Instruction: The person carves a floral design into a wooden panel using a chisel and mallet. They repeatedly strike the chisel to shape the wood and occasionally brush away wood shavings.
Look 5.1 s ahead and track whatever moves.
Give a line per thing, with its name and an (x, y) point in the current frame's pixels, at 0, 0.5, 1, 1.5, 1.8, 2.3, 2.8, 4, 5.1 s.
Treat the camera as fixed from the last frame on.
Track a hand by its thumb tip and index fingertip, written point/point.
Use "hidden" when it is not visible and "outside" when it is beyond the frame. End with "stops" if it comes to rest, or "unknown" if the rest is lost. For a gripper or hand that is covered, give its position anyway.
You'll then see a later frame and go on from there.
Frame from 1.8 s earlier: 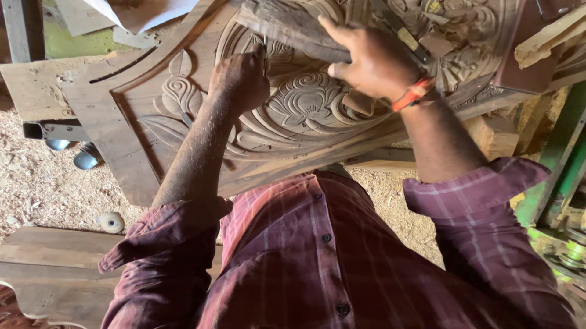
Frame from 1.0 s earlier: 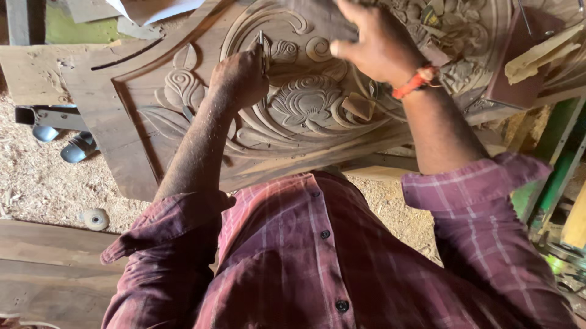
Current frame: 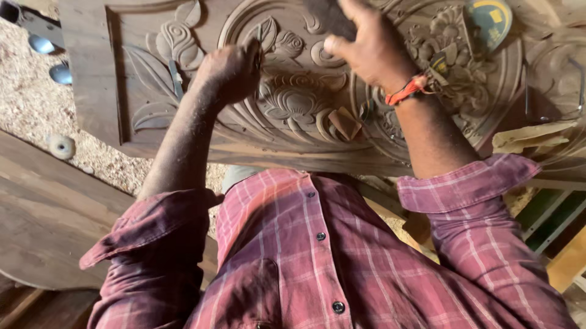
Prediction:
wooden mallet stick: (330, 16) (358, 34) (342, 27) (308, 38) (318, 23) (306, 21) (301, 10) (301, 3) (281, 22)
thin metal carving chisel: (258, 50) (266, 49) (273, 46) (265, 51) (267, 50) (261, 55) (260, 56) (253, 59) (255, 70)
left hand: (257, 58)/(254, 53) (260, 57)/(261, 47) (261, 61)/(265, 52) (260, 58)/(262, 53) (253, 61)/(260, 47) (251, 61)/(253, 50) (248, 67)/(254, 51) (252, 75)/(244, 53) (257, 82)/(247, 66)
right hand: (327, 45)/outside (356, 79)/(364, 64) (325, 61)/(342, 10) (320, 64)/(335, 10) (318, 56)/outside (320, 64)/(323, 2) (319, 53)/outside (306, 49)/outside (318, 56)/outside

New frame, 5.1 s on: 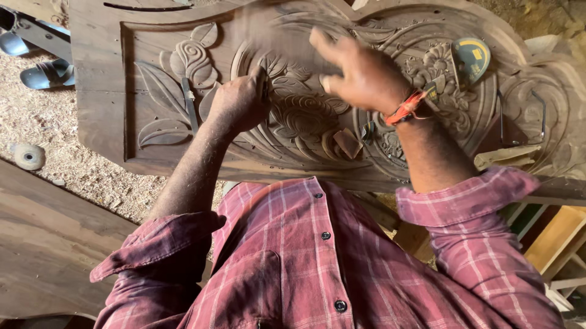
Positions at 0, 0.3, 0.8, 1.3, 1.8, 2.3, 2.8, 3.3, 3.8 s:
wooden mallet stick: (300, 48) (299, 56) (301, 38) (299, 64) (290, 36) (293, 64) (296, 34) (294, 61) (285, 50)
thin metal carving chisel: (265, 84) (264, 85) (262, 87) (262, 87) (260, 92) (262, 91) (262, 93) (261, 96) (260, 89)
left hand: (265, 96)/(257, 79) (266, 93)/(255, 82) (266, 95)/(255, 81) (265, 99)/(254, 85) (266, 94)/(254, 85) (264, 100)/(254, 87) (266, 102)/(255, 87) stops
right hand: (331, 82)/(324, 27) (325, 78)/(322, 18) (318, 82)/(315, 22) (332, 89)/(316, 36) (313, 80)/(306, 19) (327, 94)/(304, 41) (318, 80)/(310, 20) (322, 93)/(305, 38) (318, 84)/(305, 24)

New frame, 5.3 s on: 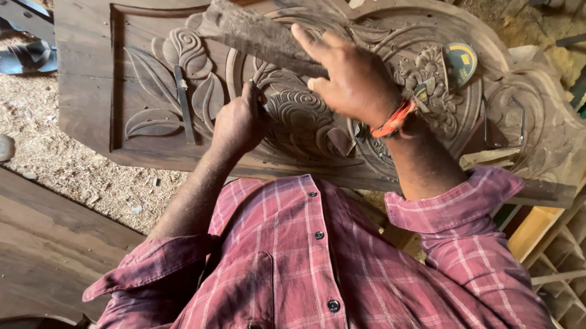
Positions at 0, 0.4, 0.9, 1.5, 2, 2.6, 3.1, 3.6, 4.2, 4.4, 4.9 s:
wooden mallet stick: (279, 46) (297, 74) (346, 60) (405, 176) (403, 175) (398, 185) (363, 188) (384, 203) (367, 199) (363, 198) (369, 199)
thin metal carving chisel: (255, 97) (252, 101) (269, 104) (322, 161) (323, 157) (318, 163) (313, 166) stops
left hand: (264, 111)/(256, 96) (263, 116)/(252, 98) (274, 112)/(266, 98) (350, 170)/(352, 157) (357, 166)/(351, 162) (351, 171)/(349, 169) (348, 175)/(347, 169) (347, 174)/(345, 166) (346, 174)/(345, 167) (347, 175)/(345, 167) (345, 171)/(340, 163)
right hand: (317, 91)/(295, 36) (319, 97)/(292, 48) (354, 113)/(351, 81) (400, 197)/(400, 185) (398, 199)/(402, 178) (362, 205)/(390, 190) (339, 217)/(378, 195) (347, 219)/(387, 205) (339, 221)/(368, 205) (343, 218)/(366, 207) (341, 220)/(379, 200)

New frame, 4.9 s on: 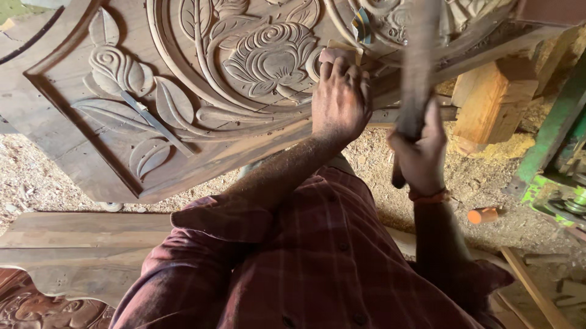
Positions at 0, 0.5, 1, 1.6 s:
wooden mallet stick: (415, 90) (410, 93) (411, 90) (397, 94)
right hand: (393, 133)/(428, 82) (395, 132)/(443, 87) (396, 132)/(439, 85) (385, 130)/(417, 93)

